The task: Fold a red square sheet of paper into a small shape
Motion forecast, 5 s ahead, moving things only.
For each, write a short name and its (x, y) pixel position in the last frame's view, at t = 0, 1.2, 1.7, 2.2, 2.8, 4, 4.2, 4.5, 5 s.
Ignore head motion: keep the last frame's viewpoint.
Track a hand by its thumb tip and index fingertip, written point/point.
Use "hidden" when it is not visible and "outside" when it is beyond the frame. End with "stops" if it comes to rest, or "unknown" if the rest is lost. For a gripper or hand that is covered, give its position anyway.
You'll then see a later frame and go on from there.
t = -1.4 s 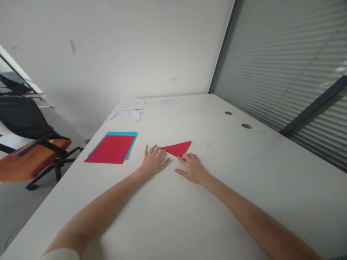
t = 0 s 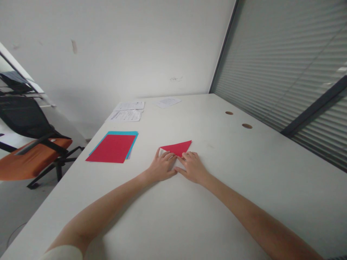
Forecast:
folded red paper: (179, 149) (179, 149) (179, 149) (179, 149) (177, 151) (175, 154) (174, 153) (172, 142) (168, 154)
left hand: (176, 169)/(179, 158) (177, 169)/(178, 156) (175, 167)/(175, 155) (165, 154)/(163, 149) (176, 169)/(177, 162) (173, 163)/(172, 158) (171, 161)/(171, 150) (168, 148)/(165, 141) (165, 146)/(162, 140)
right hand: (174, 167)/(177, 158) (176, 167)/(180, 159) (178, 167)/(180, 160) (177, 168)/(181, 160) (182, 165)/(180, 160) (184, 158)/(184, 154) (183, 156)/(183, 152) (182, 162)/(176, 159) (182, 165)/(175, 164)

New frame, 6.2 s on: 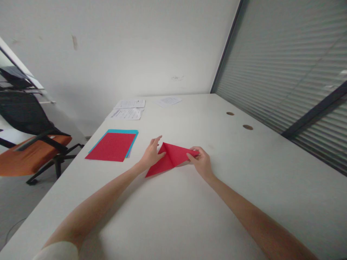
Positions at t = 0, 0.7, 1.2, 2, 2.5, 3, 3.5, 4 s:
folded red paper: (170, 157) (175, 153) (174, 153) (168, 150) stops
left hand: (164, 152)/(165, 139) (178, 170)/(180, 162) (179, 169)/(178, 160) (174, 165)/(173, 163) (173, 166)/(175, 165) (166, 166)/(175, 164) stops
right hand: (187, 153)/(191, 149) (188, 162)/(182, 158) (187, 159)/(183, 159) (177, 146)/(176, 144) (176, 146)/(176, 144) (175, 150)/(174, 146) (173, 148)/(173, 146) (173, 152)/(173, 146)

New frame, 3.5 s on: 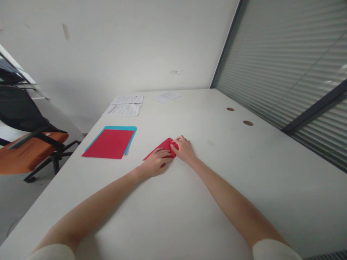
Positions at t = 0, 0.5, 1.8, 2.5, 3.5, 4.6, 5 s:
left hand: (165, 164)/(174, 161) (165, 163)/(173, 163) (162, 159)/(172, 160) (163, 159)/(171, 159) (158, 158)/(171, 156) (163, 160)/(173, 159) (162, 159)/(172, 157)

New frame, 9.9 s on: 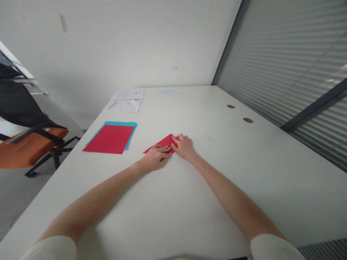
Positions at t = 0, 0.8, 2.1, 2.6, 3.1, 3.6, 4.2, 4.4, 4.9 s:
left hand: (164, 157)/(173, 156) (159, 155)/(170, 149) (164, 157)/(172, 156) (164, 157)/(172, 156) (164, 158)/(172, 156) (165, 158)/(172, 157) (158, 154)/(170, 150) (159, 154)/(171, 150) (167, 161)/(173, 156)

